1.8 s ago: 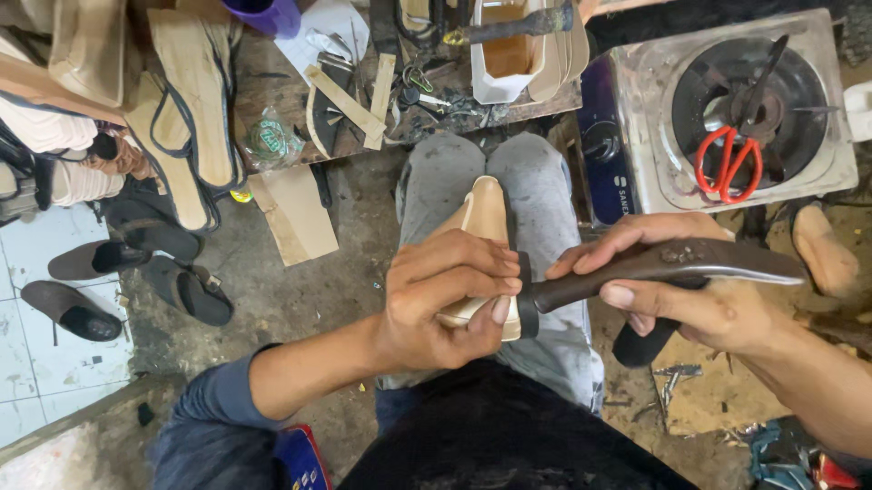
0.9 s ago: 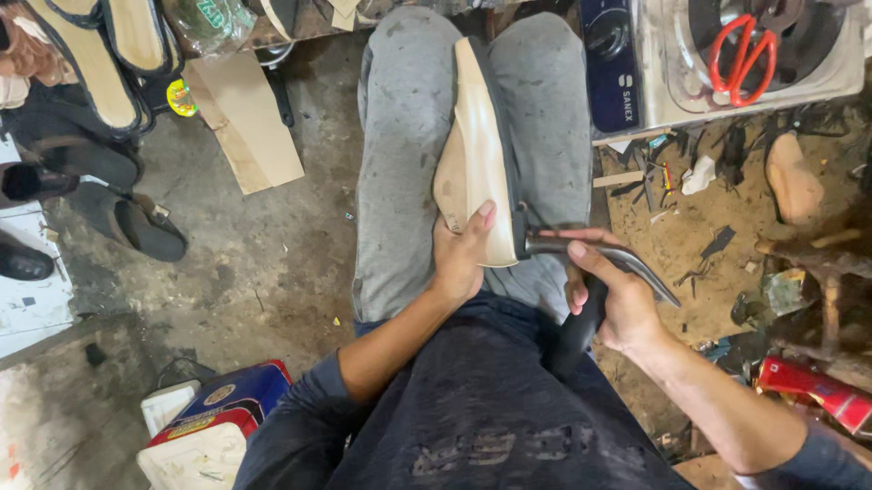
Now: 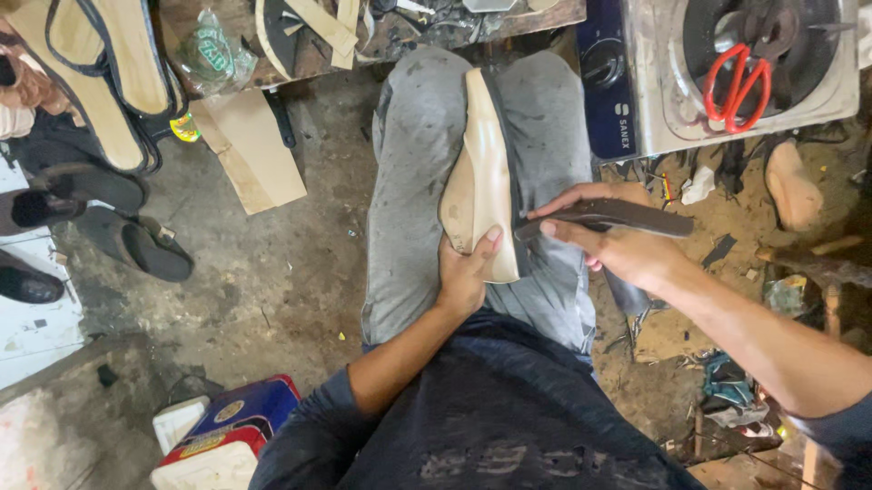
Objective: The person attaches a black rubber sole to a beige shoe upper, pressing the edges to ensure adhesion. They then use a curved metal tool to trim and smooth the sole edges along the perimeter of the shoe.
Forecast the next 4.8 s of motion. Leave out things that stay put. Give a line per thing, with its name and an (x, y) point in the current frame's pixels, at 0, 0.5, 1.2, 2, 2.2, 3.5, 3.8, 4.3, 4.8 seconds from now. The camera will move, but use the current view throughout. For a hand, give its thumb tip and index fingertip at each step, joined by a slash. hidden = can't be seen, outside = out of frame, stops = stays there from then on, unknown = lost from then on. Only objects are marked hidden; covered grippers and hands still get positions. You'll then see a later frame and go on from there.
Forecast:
beige shoe with black rubber sole: (482, 180) (482, 180) (491, 179) (462, 176) (440, 116) (546, 111) (537, 186) (477, 142) (490, 24)
curved metal cobbler's hammer with black handle: (610, 225) (587, 214) (584, 143) (618, 217) (542, 344) (549, 377) stops
left hand: (496, 232)/(484, 208) (494, 232)/(486, 209) (502, 230)/(491, 210) (469, 227)/(452, 193) (425, 198)/(402, 134) (522, 237)/(474, 88) (540, 250)/(574, 142) (438, 131)/(362, 60) (463, 158)/(414, 55)
right hand: (550, 229)/(547, 218) (556, 193)/(555, 185) (538, 136)/(540, 120) (557, 197)/(556, 170) (541, 320)/(511, 280) (603, 129)/(641, 37) (550, 256)/(624, 91) (534, 215)/(632, 105) (492, 169)/(538, 76)

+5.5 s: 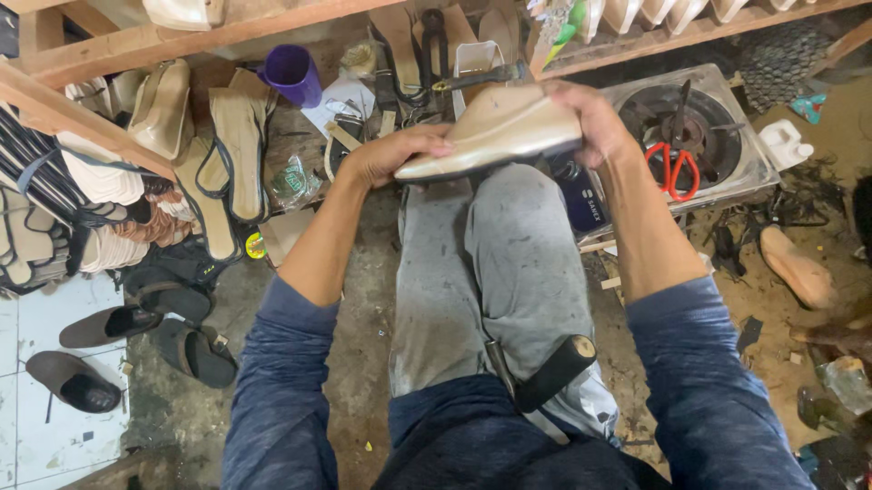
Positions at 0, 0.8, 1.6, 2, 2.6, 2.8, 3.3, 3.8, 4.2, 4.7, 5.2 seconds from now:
beige shoe with black rubber sole: (497, 133) (478, 152) (479, 211) (486, 213) (503, 205) (485, 204) (499, 204) (491, 183) (480, 186) (476, 202) (479, 202)
curved metal cobbler's hammer with black handle: (541, 384) (541, 384) (541, 384) (509, 316) (458, 198) (542, 207) (489, 212) (713, 254) (581, 187) (583, 191) (600, 194)
left hand: (461, 143)/(482, 129) (437, 184)/(449, 158) (419, 195)/(401, 168) (464, 215)/(416, 176) (467, 217)/(425, 171) (470, 213)/(424, 177) (472, 225)/(423, 176) (413, 193)/(414, 176) (438, 191)/(416, 176) (424, 198)/(400, 174) (429, 192)/(412, 172)
right hand: (543, 71)/(523, 76) (512, 95)/(502, 99) (495, 298)/(466, 272) (526, 336)/(517, 311) (457, 224)/(464, 214) (509, 249)/(501, 231) (484, 253)/(474, 242) (598, 270)/(578, 241) (543, 228)/(539, 217) (552, 219)/(560, 207) (573, 220)/(551, 196)

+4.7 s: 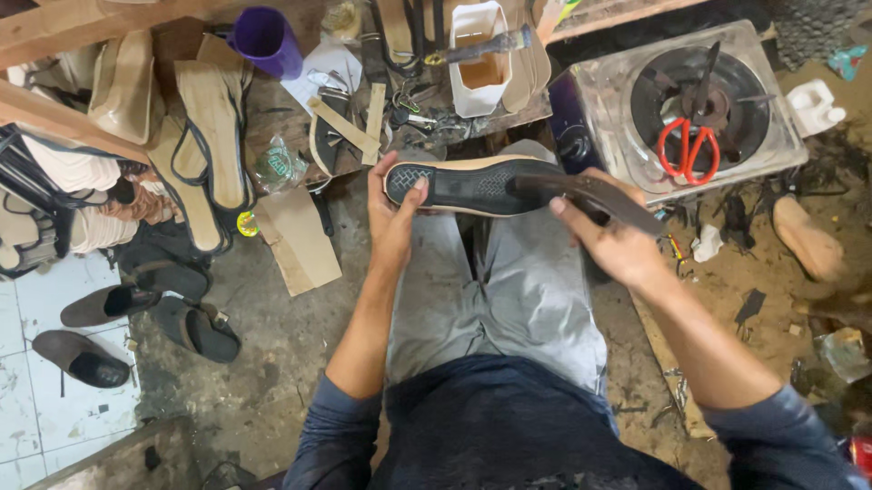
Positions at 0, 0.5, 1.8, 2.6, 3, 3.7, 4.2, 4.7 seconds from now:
beige shoe with black rubber sole: (476, 186) (479, 187) (460, 182) (461, 183) (458, 188) (457, 184) (461, 190) (473, 186)
curved metal cobbler's hammer with black handle: (593, 199) (614, 206) (508, 157) (556, 130) (601, 195) (551, 159) (588, 228) (548, 213)
left hand: (419, 183)/(393, 155) (424, 177)/(406, 153) (433, 178)/(405, 157) (410, 177)/(388, 154) (399, 180)/(381, 158) (399, 174)/(382, 152) (405, 178)/(388, 154) (421, 178)/(399, 153)
right hand: (556, 212)/(566, 199) (579, 211)/(556, 185) (476, 188)/(467, 165) (535, 149)/(534, 141) (575, 209)/(581, 198) (549, 187)/(554, 165) (593, 231)/(595, 215) (548, 234)/(552, 220)

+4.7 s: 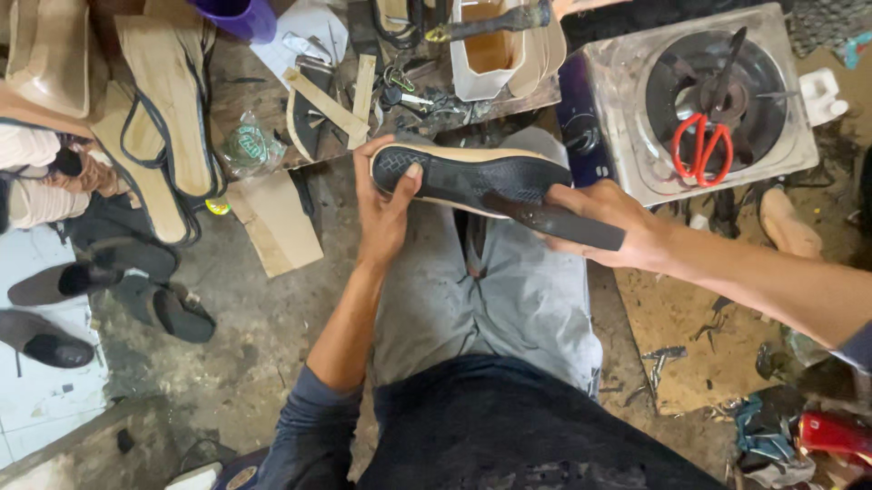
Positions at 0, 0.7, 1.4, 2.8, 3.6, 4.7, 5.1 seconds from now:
beige shoe with black rubber sole: (471, 180) (472, 169) (470, 171) (483, 168) (483, 168) (523, 236) (536, 181)
curved metal cobbler's hammer with black handle: (556, 222) (608, 283) (607, 261) (471, 213) (482, 221) (569, 414) (569, 414)
left hand: (414, 169)/(390, 139) (419, 166)/(389, 140) (412, 170)/(385, 144) (446, 199)/(403, 143) (453, 201)/(401, 147) (521, 261)/(517, 195) (366, 211)/(371, 158)
right hand: (551, 239)/(556, 223) (519, 267)/(517, 226) (558, 275)/(573, 242) (461, 238)/(468, 212) (467, 240)/(473, 229) (510, 271)/(548, 191) (659, 200)/(634, 140)

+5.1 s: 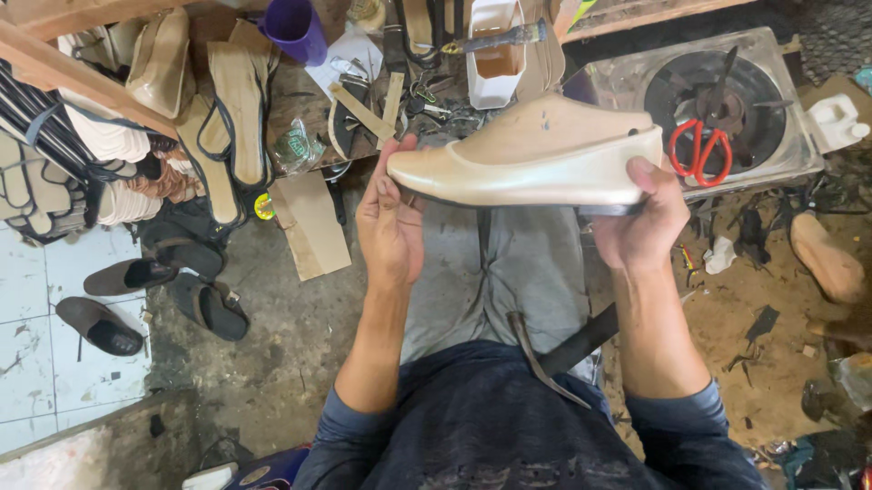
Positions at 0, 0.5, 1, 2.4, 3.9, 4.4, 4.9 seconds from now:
beige shoe with black rubber sole: (531, 161) (536, 148) (531, 148) (548, 198) hidden hidden hidden
left hand: (385, 184)/(393, 145) (385, 170)/(390, 128) (395, 163)/(396, 125) (535, 268)/(532, 231) (428, 226)/(440, 208) (231, 87)/(231, 65) outside
right hand: (641, 173)/(620, 126) (655, 153)/(627, 108) (649, 146)/(613, 119) (583, 138)/(539, 134) unknown

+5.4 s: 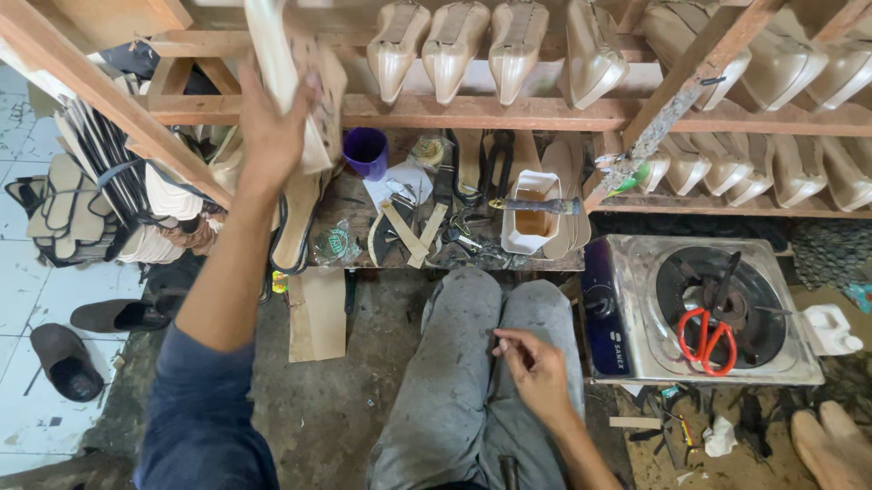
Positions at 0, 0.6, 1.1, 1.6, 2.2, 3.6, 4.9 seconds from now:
curved metal cobbler's hammer with black handle: outside outside outside (562, 411) (560, 396) (612, 421) outside
beige shoe upper on a last, without sole: (297, 75) (469, 281) (462, 292) (460, 301) (466, 302) (461, 289) (483, 314)
left hand: (318, 80)/(275, 43) (459, 304)/(424, 266) (477, 295)/(458, 248) (477, 296)/(464, 241) (478, 294)/(466, 239) (475, 284)/(461, 228) (497, 315)/(494, 262)
right hand: (502, 343)/(496, 328) (520, 372)/(515, 286) (537, 465)/(538, 412) (560, 442)/(576, 415) (508, 361)/(520, 339) (532, 368)/(534, 349) (486, 223)/(479, 204)

